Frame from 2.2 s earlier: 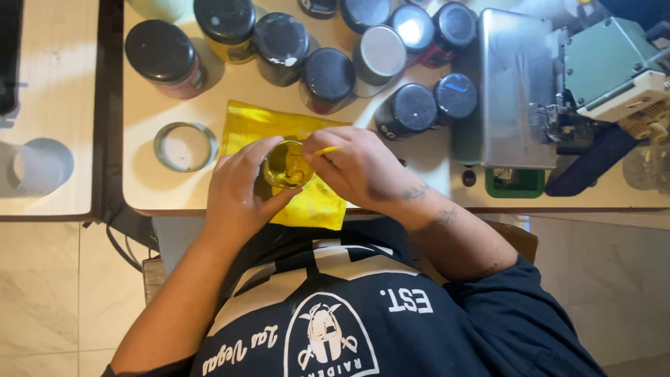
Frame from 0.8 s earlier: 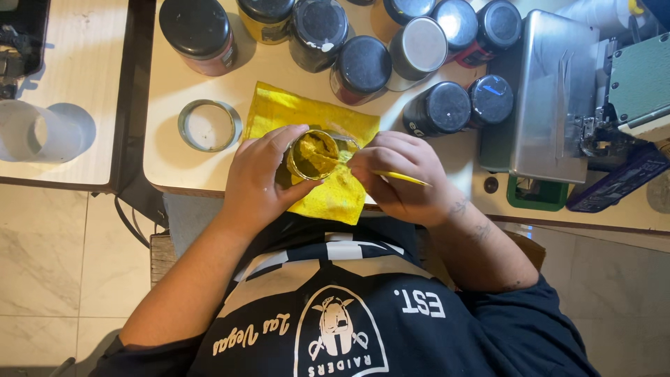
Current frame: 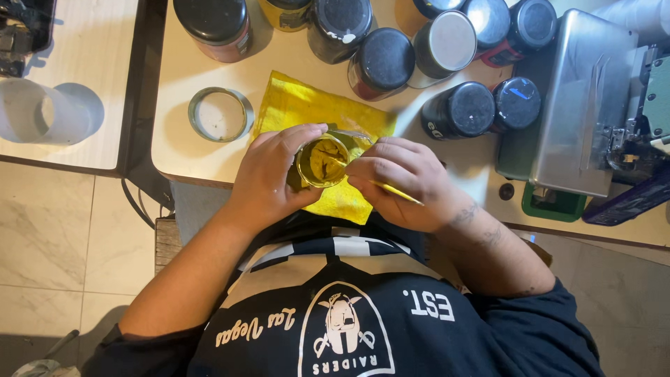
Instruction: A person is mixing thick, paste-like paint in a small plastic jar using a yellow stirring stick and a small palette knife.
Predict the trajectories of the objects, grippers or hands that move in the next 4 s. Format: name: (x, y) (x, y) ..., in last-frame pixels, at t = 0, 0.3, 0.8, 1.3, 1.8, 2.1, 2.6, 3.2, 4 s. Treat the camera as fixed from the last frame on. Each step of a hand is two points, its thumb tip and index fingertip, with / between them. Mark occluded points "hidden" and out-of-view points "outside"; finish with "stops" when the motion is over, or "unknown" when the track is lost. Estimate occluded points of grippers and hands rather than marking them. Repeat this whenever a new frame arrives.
yellow stirring stick: (372, 179) (352, 181) (363, 162) (344, 180) (357, 155) (380, 134) (364, 148) (342, 153) (343, 118)
left hand: (329, 179)/(321, 132) (328, 170)/(313, 121) (328, 173)/(316, 122) (327, 177)/(319, 127) (330, 173)/(316, 119) stops
right hand: (356, 183)/(348, 179) (331, 173)/(326, 170) (347, 165)/(341, 165) (336, 175)/(325, 171) (339, 161)/(341, 160) (354, 143)/(346, 144) (343, 162)/(340, 156) (331, 161)/(327, 156) (323, 137)/(331, 135)

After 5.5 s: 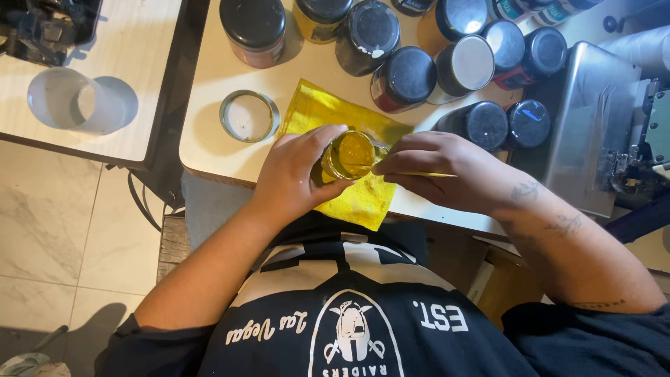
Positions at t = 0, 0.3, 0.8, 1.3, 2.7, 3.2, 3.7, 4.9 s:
glass jar of mustard-yellow paint: (349, 156) (348, 155) (350, 156) (350, 157) (341, 153) (339, 152) (337, 156) (328, 153)
yellow stirring stick: (400, 173) (416, 172) (463, 178) (447, 129) (433, 168) (384, 151) (391, 168) (438, 156)
left hand: (351, 182)/(344, 127) (352, 181)/(343, 127) (354, 185)/(345, 130) (353, 182)/(345, 128) (347, 177)/(333, 124) (348, 178)/(331, 125) (346, 180)/(328, 128) (346, 180)/(315, 127)
right hand: (394, 175)/(381, 176) (413, 176)/(398, 177) (452, 183)/(443, 174) (448, 120)/(442, 120) (451, 180)/(442, 169) (409, 159)/(401, 149) (408, 183)/(406, 176) (457, 175)/(449, 165)

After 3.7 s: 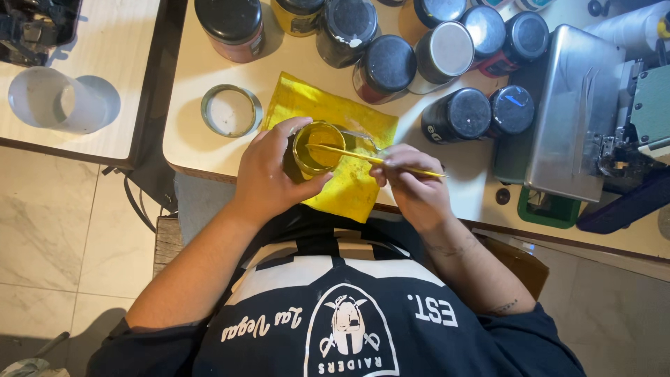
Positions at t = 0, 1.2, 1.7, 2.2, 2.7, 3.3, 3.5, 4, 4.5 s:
glass jar of mustard-yellow paint: (318, 149) (309, 146) (280, 149) (237, 170) (195, 179) (246, 192) (258, 178) (297, 182) (306, 211)
gold metal jar lid: (231, 110) (231, 110) (231, 110) (231, 110) (225, 110) (260, 193) (282, 175) (317, 186) (328, 226)
yellow stirring stick: (377, 160) (422, 146) (375, 157) (360, 165) hidden hidden hidden hidden (309, 152)
left hand: (329, 173)/(308, 120) (328, 172)/(294, 120) (308, 168)/(260, 120) (273, 183)/(208, 140) (224, 197)/(165, 151) (256, 225)/(268, 169) (286, 208)/(279, 143) (273, 154)/(312, 133) (324, 148)/(334, 173)
right hand: (392, 173)/(389, 167) (439, 163)/(431, 153) (392, 174)/(385, 174) (365, 169)/(369, 162) (234, 142)/(203, 82) (270, 217)/(213, 189) (285, 213)/(250, 150) (307, 226)/(290, 155) (328, 260)/(294, 212)

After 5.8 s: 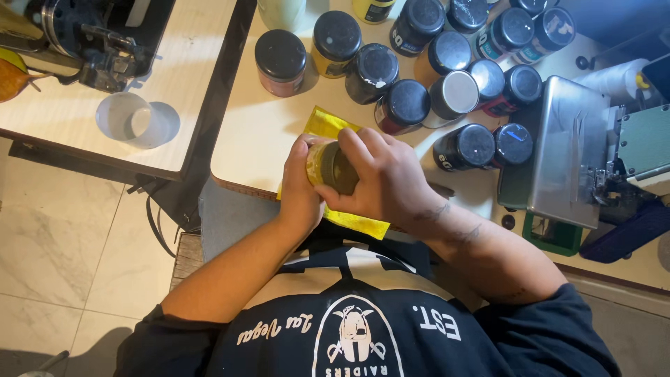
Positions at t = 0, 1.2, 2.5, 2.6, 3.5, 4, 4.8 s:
glass jar of mustard-yellow paint: (321, 164) hidden hidden hidden (361, 151) (343, 109) (341, 23)
gold metal jar lid: (342, 168) (368, 221) (368, 234) (369, 240) (384, 130) (367, 85) outside
left hand: (304, 144)/(326, 147) (334, 154)/(345, 179) (324, 160)/(333, 173) (323, 151)/(335, 161) (382, 186)/(373, 135) (366, 110)/(351, 80) (354, 136)/(360, 110)
right hand: (321, 193)/(336, 141) (357, 238)/(335, 218) (349, 246)/(337, 228) (350, 245)/(332, 235) (372, 141)/(355, 111) (342, 94)/(365, 64) unknown

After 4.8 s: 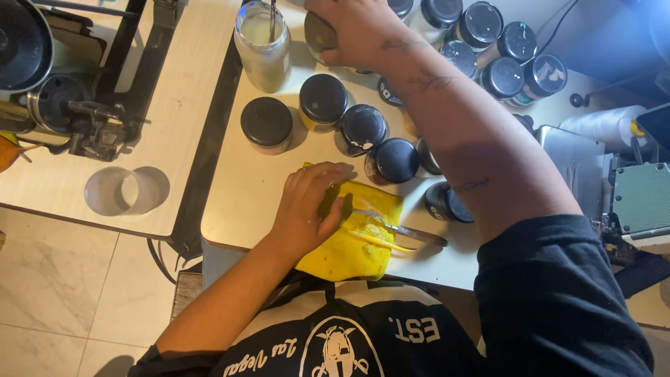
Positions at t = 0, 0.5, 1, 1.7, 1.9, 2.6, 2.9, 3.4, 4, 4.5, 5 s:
glass jar of mustard-yellow paint: (329, 90) (328, 44) stops
gold metal jar lid: (334, 71) (328, 26) stops
yellow stirring stick: (366, 238) (366, 238) (366, 238) (366, 238) (366, 238) (366, 238) (366, 238) (366, 238) (366, 238) (351, 234) (395, 220)
plastic jar of bright yellow paint: (320, 121) (320, 121) (317, 121) (318, 231) (321, 244) (313, 244) (308, 244) (302, 243) (310, 240) (284, 247) (309, 246)
black plastic jar lid: (323, 97) (323, 97) (320, 98) (327, 218) (342, 249) (333, 261) (318, 240) (315, 232) (328, 169) (296, 173) (296, 173)
left hand: (344, 201)/(349, 174) (342, 202)/(345, 182) (333, 197)/(343, 185) (345, 225)/(320, 187) (344, 240)/(331, 216) (344, 277)/(334, 243) (331, 260)/(316, 212) (338, 255)/(307, 214) (325, 268)/(309, 214) (312, 272)/(280, 218) (337, 276)/(306, 220)

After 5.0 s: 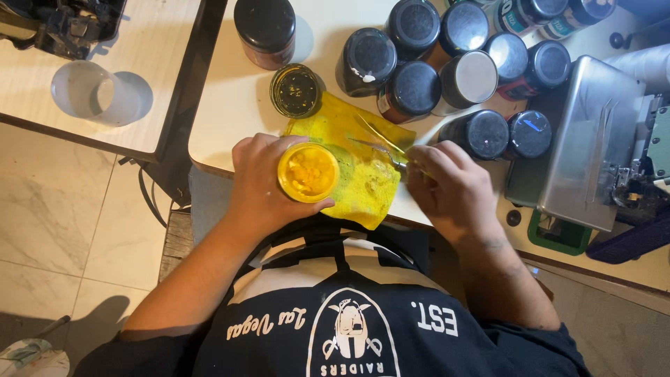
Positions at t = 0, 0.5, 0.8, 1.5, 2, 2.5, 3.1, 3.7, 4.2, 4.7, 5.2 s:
yellow stirring stick: (403, 154) (364, 166) (373, 169) (403, 180) (386, 170) (368, 159) hidden hidden hidden (347, 152) (355, 150)
plastic jar of bright yellow paint: (308, 173) (339, 164) (330, 164) (335, 162) (334, 162) (334, 162) (337, 166) stops
left hand: (337, 205)/(305, 140) (352, 186)/(332, 134) (351, 186)/(331, 135) (348, 191)/(334, 130) (339, 184)/(319, 133) (350, 193)/(329, 132) stops
right hand: (412, 171)/(406, 162) (414, 181)/(407, 180) (383, 180)/(374, 176) (381, 182)/(372, 164) (306, 137)/(296, 110) (444, 116)/(408, 148) (391, 124)/(375, 165) (387, 158)/(382, 196) (387, 153)/(385, 193) (400, 102)/(394, 145) (447, 123)/(416, 164)

